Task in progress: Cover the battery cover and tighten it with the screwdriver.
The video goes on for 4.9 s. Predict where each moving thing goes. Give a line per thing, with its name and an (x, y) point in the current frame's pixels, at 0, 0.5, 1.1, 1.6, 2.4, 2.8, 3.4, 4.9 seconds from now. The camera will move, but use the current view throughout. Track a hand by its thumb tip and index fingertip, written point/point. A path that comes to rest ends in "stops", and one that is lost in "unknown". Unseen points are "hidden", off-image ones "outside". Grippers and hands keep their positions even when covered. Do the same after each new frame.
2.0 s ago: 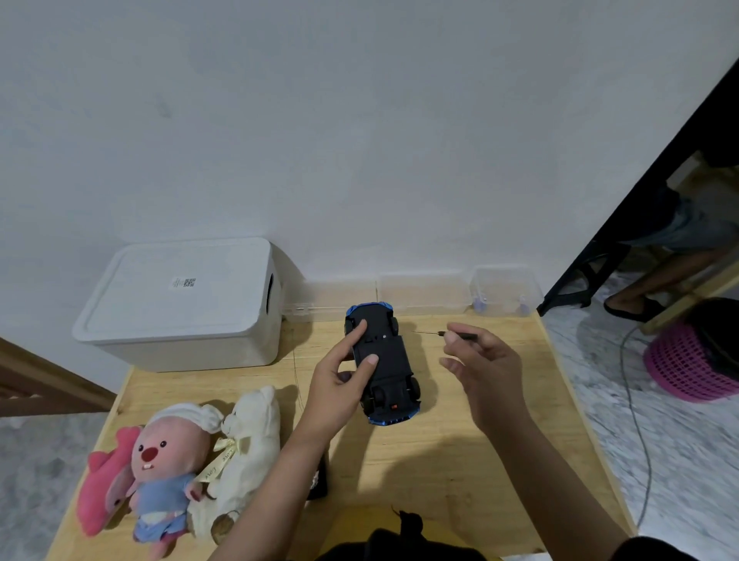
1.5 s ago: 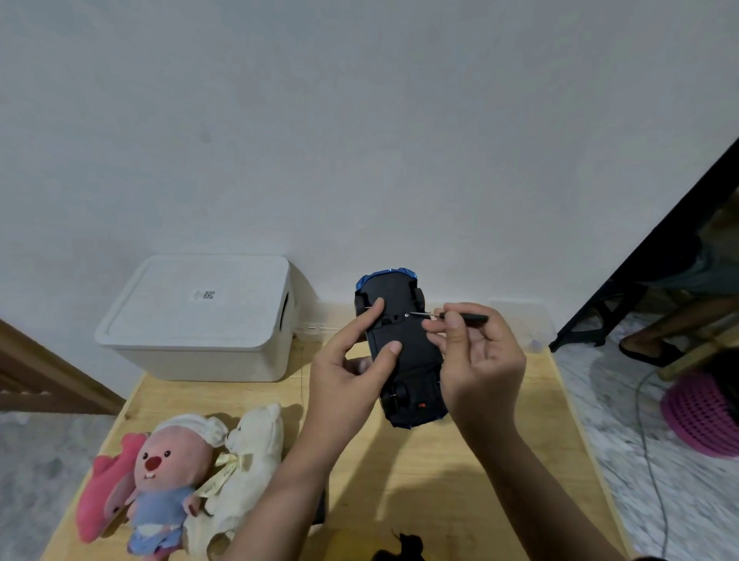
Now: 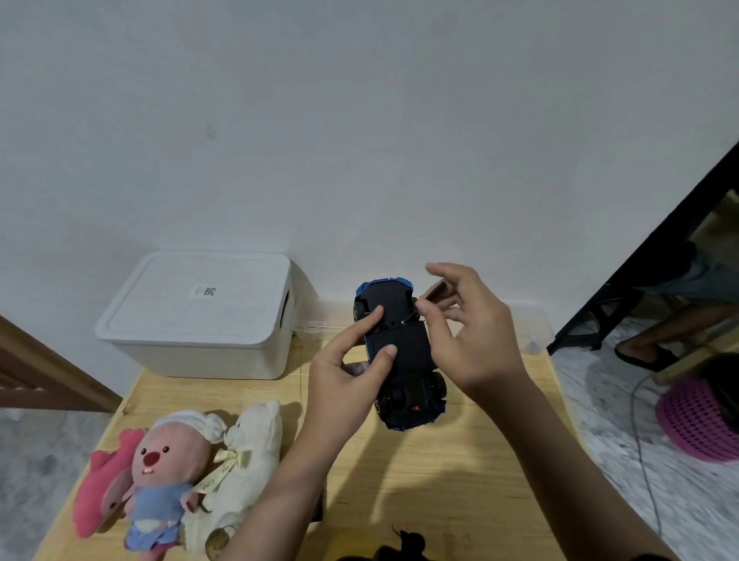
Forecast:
blue toy car: (400, 353) (403, 356) (403, 356) (402, 357) (401, 359) (406, 363) (408, 365) (404, 371)
small black screwdriver: (427, 303) (424, 304) (425, 308) (425, 307) (424, 307) (425, 309) (426, 312) (422, 318)
left hand: (391, 346)/(384, 304) (395, 349)/(390, 308) (395, 348)/(388, 308) (394, 350)/(388, 310) (393, 351)/(388, 310) (398, 354)/(395, 313) (400, 356)/(394, 316) (394, 362)/(388, 325)
right hand: (423, 300)/(424, 269) (425, 299)/(438, 276) (422, 305)/(431, 288) (433, 296)/(437, 281) (432, 296)/(435, 276) (434, 300)/(436, 275) (423, 307)/(431, 282) (410, 310)/(414, 299)

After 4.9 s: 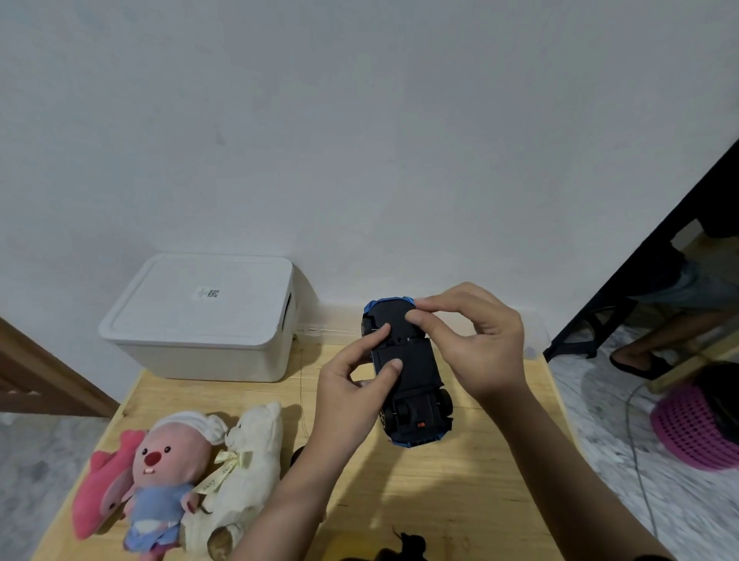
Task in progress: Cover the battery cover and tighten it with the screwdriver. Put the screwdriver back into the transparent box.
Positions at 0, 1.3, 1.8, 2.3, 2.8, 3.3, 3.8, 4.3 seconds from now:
blue toy car: (406, 370) (402, 369) (416, 384) (413, 374) (386, 436) (383, 429) stops
small black screwdriver: (425, 318) (429, 329) (424, 357) (436, 382) (446, 404) (425, 386) (375, 328) (380, 299)
transparent box with lid: (331, 319) (331, 319) (331, 319) (331, 319) (331, 319) (331, 319) (331, 319) (346, 305)
left hand: (397, 361)/(391, 325) (387, 359)/(386, 322) (400, 383)/(369, 319) (413, 363)/(394, 321) (413, 427)/(383, 382) (393, 394)/(363, 360) (346, 335)/(328, 307) (352, 327)/(331, 301)
right hand: (413, 310)/(417, 300) (432, 338)/(430, 338) (424, 367)/(421, 367) (429, 357)/(427, 355) (443, 408)/(445, 410) (424, 391)/(425, 391) (375, 331)/(376, 332) (379, 302)/(380, 302)

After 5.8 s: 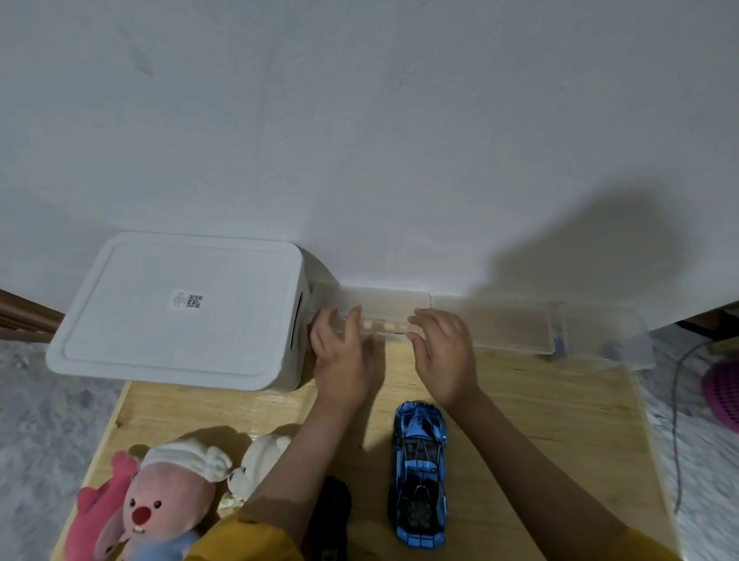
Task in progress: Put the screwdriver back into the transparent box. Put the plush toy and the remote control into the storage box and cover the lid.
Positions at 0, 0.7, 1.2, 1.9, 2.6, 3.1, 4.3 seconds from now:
white storage box lid: (182, 307) (182, 307) (182, 307) (179, 298) (401, 394) (590, 525) (587, 535)
left hand: (376, 333)/(356, 311) (376, 376)/(350, 314) (213, 352)/(177, 309) (108, 341)/(83, 319) (351, 468)/(290, 364) outside/(514, 490) (248, 513)/(228, 471)
right hand: (414, 329)/(412, 318) (419, 351)/(401, 324) (289, 358)/(294, 308) (214, 328)/(265, 282) (424, 458)/(521, 370) outside/(695, 509) (304, 528)/(325, 456)

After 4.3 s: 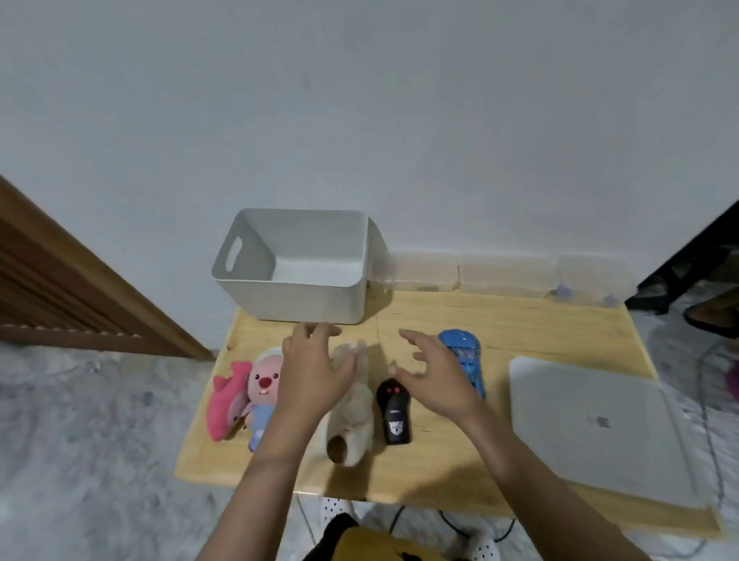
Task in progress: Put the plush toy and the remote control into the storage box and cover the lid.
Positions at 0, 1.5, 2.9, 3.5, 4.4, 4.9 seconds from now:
pink plush in blue dress: (267, 396) (276, 308) (298, 268) stops
white teddy bear: (349, 411) (354, 316) (329, 265) (333, 258) stops
pink dolphin plush: (227, 400) (227, 400) (227, 400) (241, 381) (243, 227) (275, 257)
black remote control: (395, 411) (395, 411) (395, 411) (390, 401) (340, 270) (326, 278)
left hand: (355, 348)/(338, 329) (270, 308)/(281, 251) (291, 266)/(291, 236) (251, 396)/(235, 376) (255, 235)/(241, 212) (270, 257)/(273, 248)
right hand: (389, 368)/(398, 330) (347, 287)/(335, 236) (334, 254)/(337, 226) (374, 409)/(391, 367) (333, 280)/(333, 242) (321, 277)/(314, 263)

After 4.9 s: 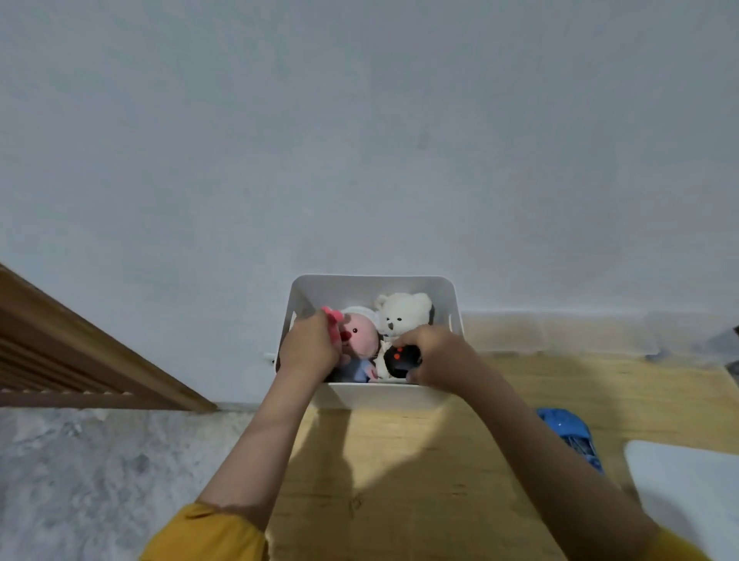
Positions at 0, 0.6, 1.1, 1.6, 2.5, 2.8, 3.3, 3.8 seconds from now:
white storage box lid: (699, 503) (699, 503) (699, 503) (706, 516) (579, 401) (420, 345) (373, 324) (373, 327)
pink dolphin plush: (333, 331) (325, 338) (321, 348) (321, 348) (321, 348) hidden hidden hidden
black remote control: (405, 360) (424, 366) (430, 367) (430, 367) (430, 367) hidden hidden hidden
left hand: (335, 337)/(335, 323) (353, 362)/(337, 357) (595, 451)/(564, 400) (737, 557)/(673, 493) (601, 441)/(524, 384) (410, 370)/(353, 338) (354, 338)/(315, 315) (357, 333)/(312, 297)
right hand: (410, 368)/(395, 346) (451, 392)/(445, 367) (663, 484)/(658, 447) outside (643, 426)/(671, 371) (464, 360)/(488, 313) (403, 338)/(433, 317) (402, 352)/(427, 330)

